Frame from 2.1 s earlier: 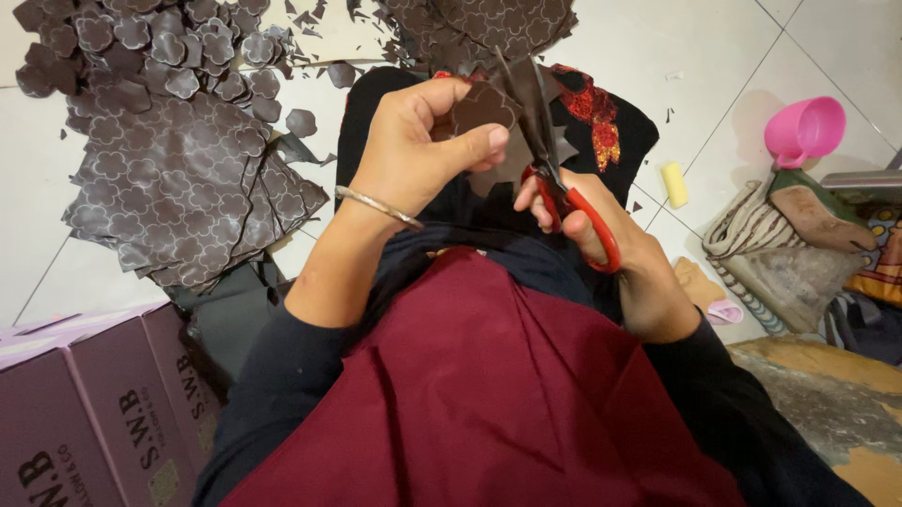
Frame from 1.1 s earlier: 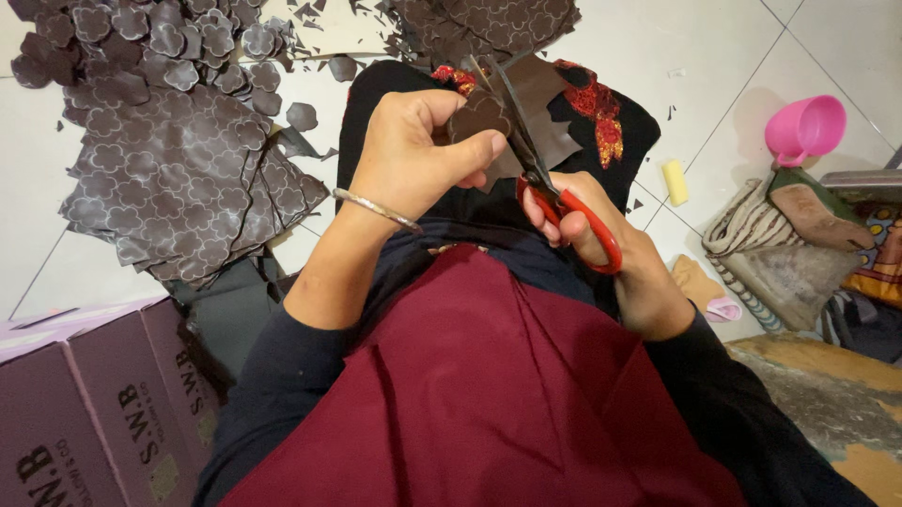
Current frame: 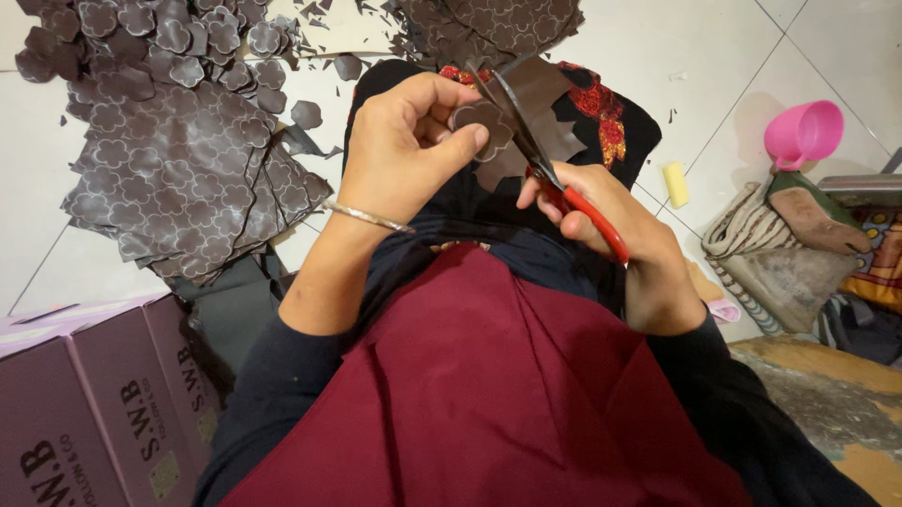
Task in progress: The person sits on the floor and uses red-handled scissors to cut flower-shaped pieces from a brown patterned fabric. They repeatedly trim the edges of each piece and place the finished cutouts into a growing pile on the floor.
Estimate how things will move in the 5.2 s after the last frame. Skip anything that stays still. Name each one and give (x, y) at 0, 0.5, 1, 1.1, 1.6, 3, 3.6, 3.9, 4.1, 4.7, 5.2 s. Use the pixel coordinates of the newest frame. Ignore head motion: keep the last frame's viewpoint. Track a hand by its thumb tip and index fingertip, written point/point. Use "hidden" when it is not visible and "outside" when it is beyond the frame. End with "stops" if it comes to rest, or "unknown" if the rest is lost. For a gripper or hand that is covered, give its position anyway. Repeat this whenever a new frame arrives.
red-handled scissors: (543, 169) (540, 173) (539, 178) (539, 178) (541, 176) (599, 130) (620, 121) (595, 123) (603, 104) (585, 127) (549, 170)
brown flower-patterned fabric sheet: (541, 113) (541, 113) (541, 113) (541, 113) (541, 113) (541, 113) (541, 113) (541, 113) (525, 122) (440, 73) (413, 90)
left hand: (477, 135)/(476, 107) (482, 135)/(475, 105) (482, 141)/(477, 106) (481, 141)/(477, 106) (483, 139)/(479, 103) (197, 30)/(152, 35) outside outside (523, 415)/(560, 355) (432, 120)/(463, 113) (408, 125)/(453, 118)
right hand: (577, 227)/(532, 206) (577, 237)/(512, 213) (582, 212)/(528, 206) (581, 212)/(530, 209) (578, 214)/(532, 197) (587, 147)/(575, 168) (595, 137)/(602, 142) (563, 141)/(586, 137) (554, 125)/(581, 125) (562, 170)/(539, 153) (542, 215)/(513, 195)

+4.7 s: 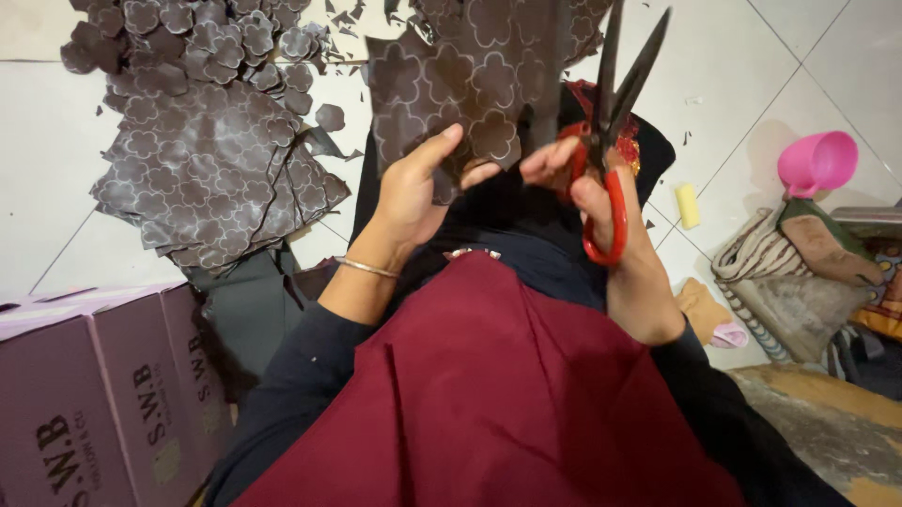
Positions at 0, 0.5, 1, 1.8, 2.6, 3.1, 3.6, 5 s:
red-handled scissors: (600, 144) (563, 184) (619, 138) (622, 139) (675, 126) (713, 127) (607, 148) (567, 214)
brown flower-patterned fabric sheet: (468, 82) (445, 94) (492, 100) (456, 121) (507, 116) (510, 105) (478, 103) (429, 110)
left hand: (451, 129)/(481, 124) (427, 133)/(471, 128) (508, 182)/(519, 151) (424, 174)/(443, 120) (424, 158)/(425, 117) (456, 174)/(469, 153) (508, 210)/(519, 156) (480, 201)/(483, 201)
right hand: (577, 184)/(554, 167) (554, 228)/(525, 207) (544, 179)/(562, 162) (570, 167)/(575, 162) (590, 140)/(625, 132) (625, 124)/(653, 122) (531, 184)/(560, 168) (577, 263)/(531, 218)

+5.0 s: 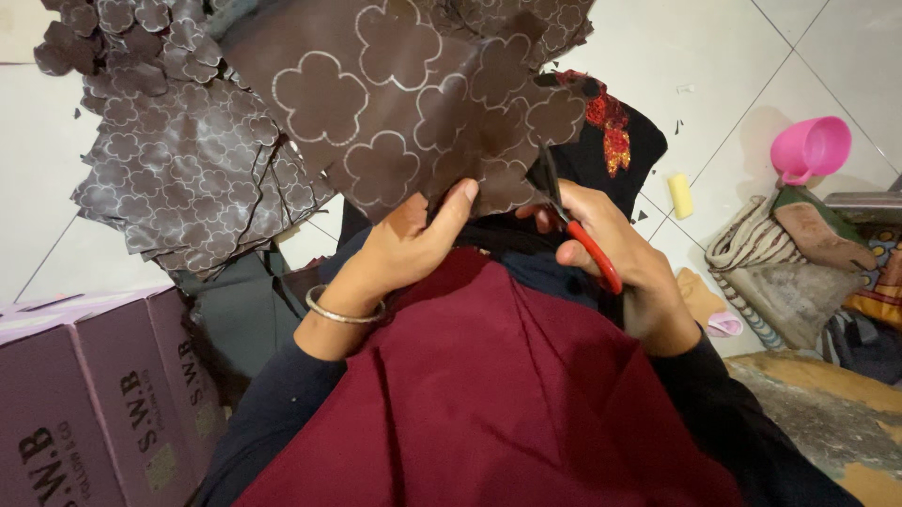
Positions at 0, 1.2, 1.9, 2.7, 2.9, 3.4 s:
red-handled scissors: (558, 207) (555, 193) stops
brown flower-patterned fabric sheet: (409, 106) (408, 114) (405, 118) (401, 114) (401, 123) (402, 125)
left hand: (471, 196)/(474, 196) (483, 202)/(488, 202) (488, 199)/(485, 223) (483, 200)/(478, 223) (487, 202)/(486, 224) (486, 203)/(487, 221)
right hand: (569, 257)/(523, 212) (578, 229)/(532, 216) (575, 243)/(541, 232) (569, 221)/(544, 230) (576, 233)/(542, 230) (598, 225)/(536, 223)

